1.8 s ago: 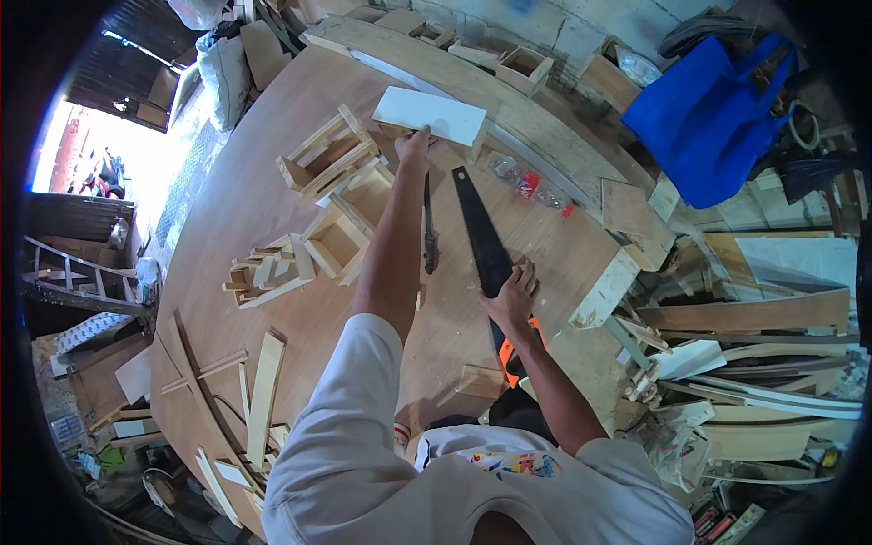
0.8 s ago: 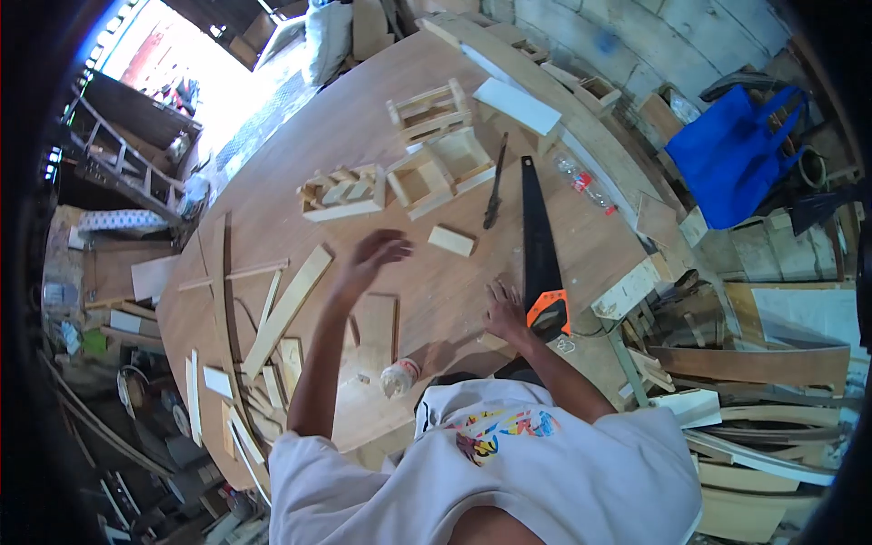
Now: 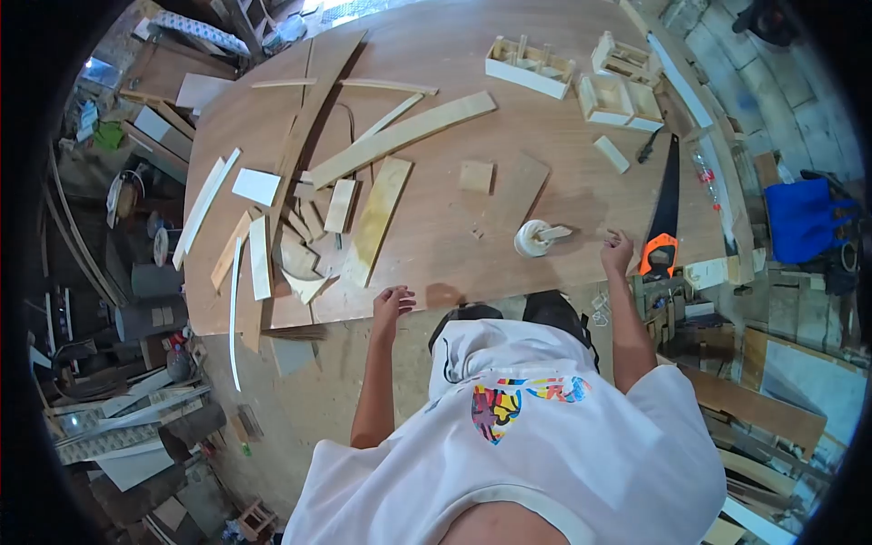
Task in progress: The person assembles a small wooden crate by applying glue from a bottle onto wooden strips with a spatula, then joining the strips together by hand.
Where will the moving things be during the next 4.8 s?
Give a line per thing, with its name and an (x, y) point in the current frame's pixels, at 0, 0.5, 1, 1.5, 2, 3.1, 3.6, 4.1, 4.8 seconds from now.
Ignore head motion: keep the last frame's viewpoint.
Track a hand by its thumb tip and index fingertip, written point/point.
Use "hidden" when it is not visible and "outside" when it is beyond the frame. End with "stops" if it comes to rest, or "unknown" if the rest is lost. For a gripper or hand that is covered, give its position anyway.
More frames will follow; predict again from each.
white glue bottle with spatula: (533, 238) (533, 238) (534, 238) (538, 236) (631, 181) (649, 175) stops
left hand: (401, 289)/(406, 287) (378, 338)/(381, 339) (410, 333)/(412, 335) (427, 337)/(427, 339) (419, 323)/(419, 324) (402, 309)/(406, 310) (395, 306)/(398, 313) (399, 304)/(400, 310) (493, 265)/(489, 273)
right hand: (607, 244)/(607, 228) (603, 238)/(607, 232) (530, 259)/(550, 226) (536, 255)/(545, 222) (617, 186)/(640, 176) (606, 212)/(601, 223) (580, 246)/(583, 251) (685, 223)/(688, 220) (671, 121)/(678, 119)

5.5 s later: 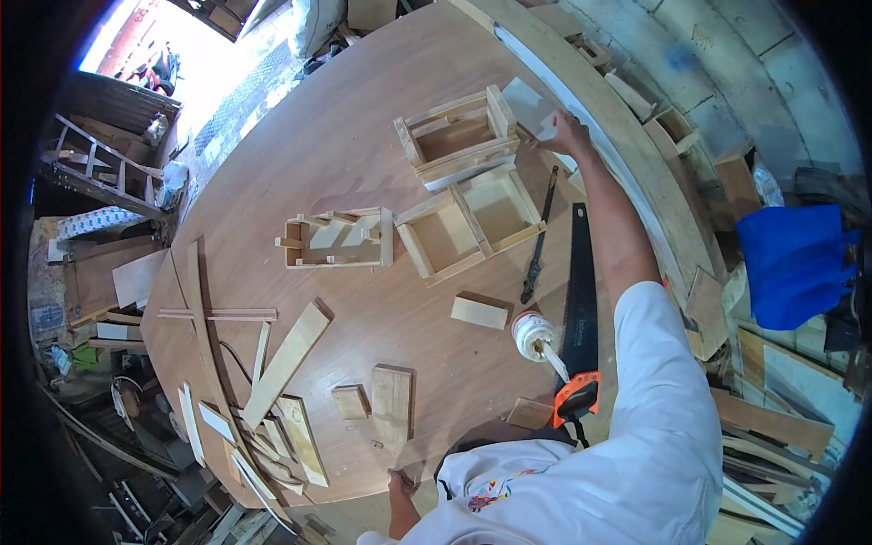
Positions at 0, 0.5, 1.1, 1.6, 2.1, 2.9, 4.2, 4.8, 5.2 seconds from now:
wide board with one white face: (533, 110) (598, 127) (459, 355) (384, 356) (381, 354) (414, 519) outside outside outside
small square wooden panel: hidden (533, 124) (533, 124) (526, 118) (535, 119) (602, 448) outside outside outside
left hand: (388, 465)/(403, 466) (376, 457)/(382, 466) (416, 342)/(429, 341) (365, 369)/(364, 359) (365, 371)/(355, 353) (386, 500)/(395, 433) outside outside/(420, 538) outside/(411, 535)
right hand: (538, 146)/(556, 124) (602, 131)/(601, 131) (512, 308)/(471, 307) (526, 148)/(544, 120) (527, 136)/(552, 115) (645, 454)/(602, 386) outside outside outside

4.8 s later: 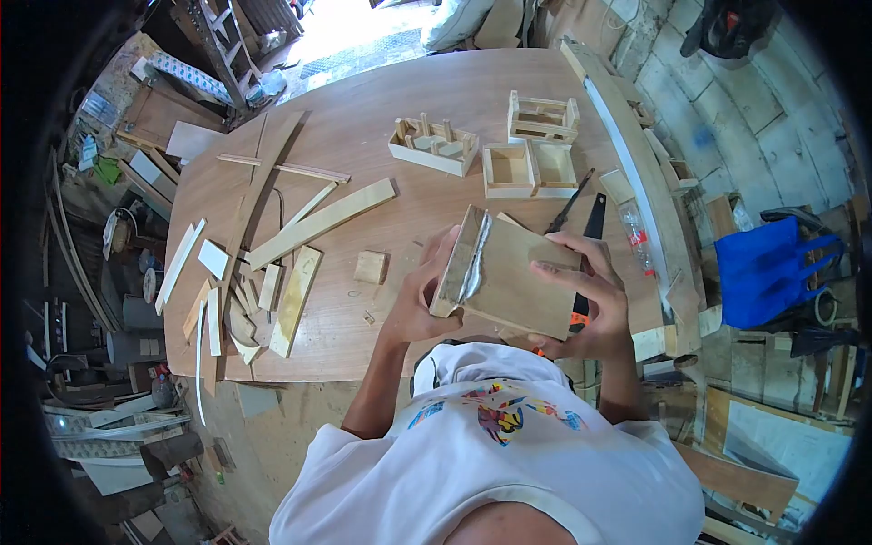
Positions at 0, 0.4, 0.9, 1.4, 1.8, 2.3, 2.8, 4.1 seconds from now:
wide board with one white face: (458, 262) (457, 261) (454, 256) (458, 270) (470, 292) (477, 293) (473, 288) (472, 279)
small square wooden panel: (525, 278) (522, 276) (517, 265) (488, 234) (455, 245) (456, 247) (448, 247) (457, 246)
left hand: (466, 317)/(464, 238) (456, 319)/(459, 231) (453, 314)/(462, 240) (458, 277)/(463, 254) (460, 279)/(467, 266) (469, 282)/(466, 272) (440, 263)/(438, 238) (448, 260)/(450, 250)
right hand: (536, 335)/(539, 269) (531, 335)/(536, 270) (527, 323)/(532, 254) (495, 267)/(507, 225) (467, 256)/(465, 238) (476, 248)/(472, 240) (468, 247)/(462, 245) (466, 300)/(494, 274)

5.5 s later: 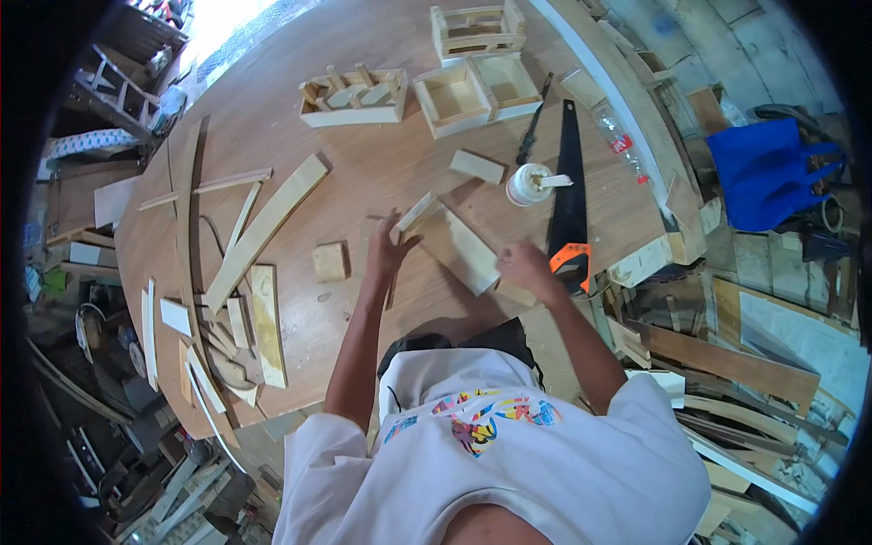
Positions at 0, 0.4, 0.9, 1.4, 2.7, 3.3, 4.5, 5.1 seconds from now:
small square wooden panel: (582, 90) (582, 90) (576, 85) (632, 94) (488, 285) (488, 284) (497, 276) (497, 276)
left hand: (418, 236)/(401, 211) (384, 286)/(357, 265) (359, 382)/(339, 375) (353, 329)/(341, 316) (326, 343)/(329, 337) (325, 341)/(329, 336) (336, 354)/(337, 348) (330, 401)/(329, 396)
right hand: (500, 265)/(504, 256) (595, 115)/(604, 103) (575, 103)/(588, 84) (625, 115)/(639, 92) (484, 303)/(492, 262) (476, 302)/(488, 261) (417, 330)/(416, 323) (425, 340)/(427, 333)

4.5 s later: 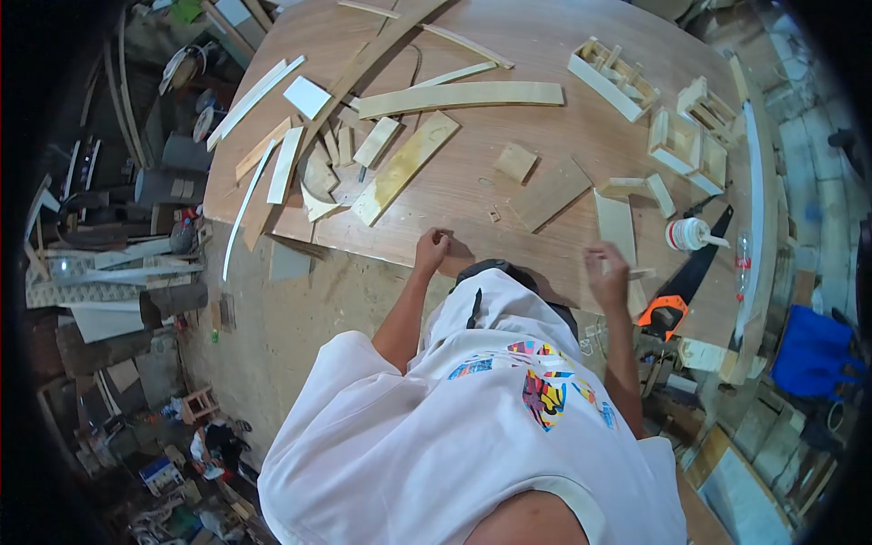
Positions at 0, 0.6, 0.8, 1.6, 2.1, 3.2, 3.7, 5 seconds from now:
narrow wooden strip: (330, 143) (330, 143) (330, 143) (330, 143) (330, 143) (330, 143) (327, 139) (378, 162)
left hand: (444, 236)/(447, 232) (399, 270)/(401, 266) (388, 237)/(390, 235) (369, 204)/(372, 206) (327, 195)/(331, 194) (279, 197)/(291, 200) (332, 144)/(325, 142) (370, 170)/(386, 169)
right hand: (586, 256)/(588, 250) (540, 281)/(542, 278) (542, 273)/(545, 274) (455, 208)/(454, 190) (446, 219)/(442, 194) (450, 225)/(443, 197) (449, 225)/(442, 198) (421, 200)/(424, 196)

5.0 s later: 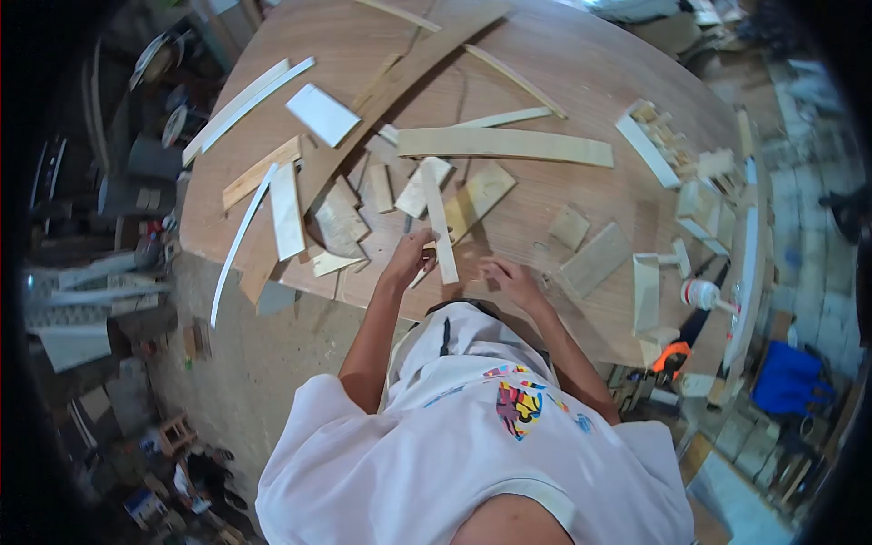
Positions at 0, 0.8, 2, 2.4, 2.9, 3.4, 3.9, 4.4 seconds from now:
narrow wooden strip: (439, 223) (655, 321) (669, 315) stops
left hand: (433, 236)/(448, 233) (581, 286)/(579, 286) (672, 295)/(665, 299) (672, 293)/(664, 300) stops
right hand: (488, 272)/(484, 264) (654, 361)/(653, 353) (671, 349)/(675, 351) stops

